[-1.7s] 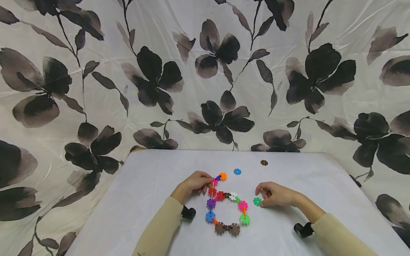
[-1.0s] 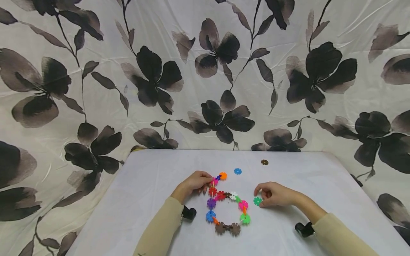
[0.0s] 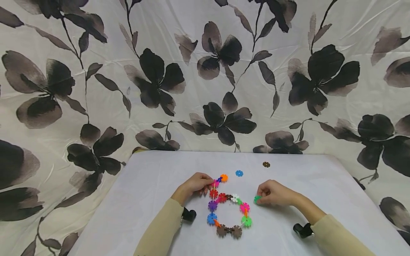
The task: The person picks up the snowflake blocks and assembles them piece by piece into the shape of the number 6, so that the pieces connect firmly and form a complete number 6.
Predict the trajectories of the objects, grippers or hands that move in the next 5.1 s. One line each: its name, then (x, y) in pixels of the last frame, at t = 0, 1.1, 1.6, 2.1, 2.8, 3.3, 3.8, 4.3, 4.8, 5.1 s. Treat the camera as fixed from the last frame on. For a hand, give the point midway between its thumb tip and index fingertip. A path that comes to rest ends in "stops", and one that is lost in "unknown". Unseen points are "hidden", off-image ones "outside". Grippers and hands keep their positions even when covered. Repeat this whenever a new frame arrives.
green snowflake block: (257, 199) (231, 178) stops
blue snowflake block: (239, 174) (239, 174) (239, 174) (239, 174) (239, 174) (240, 173) (239, 178) (236, 181) stops
left hand: (208, 181) (213, 174) stops
right hand: (251, 200) (227, 178) (224, 179) (223, 179) (235, 172) (234, 173) (234, 178) (231, 180) (230, 179) (228, 178)

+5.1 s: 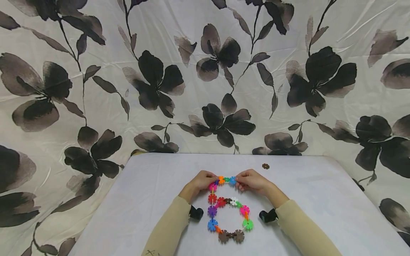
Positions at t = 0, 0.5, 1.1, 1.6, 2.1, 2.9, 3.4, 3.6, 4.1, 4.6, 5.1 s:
brown snowflake block: (265, 166) (265, 166) (265, 166) (265, 166) (265, 166) (265, 167) (248, 177) (242, 179) (239, 181) stops
right hand: (228, 180) (227, 179) (226, 179) (237, 175) (259, 164) (259, 168) (243, 177) (238, 179) (234, 181) stops

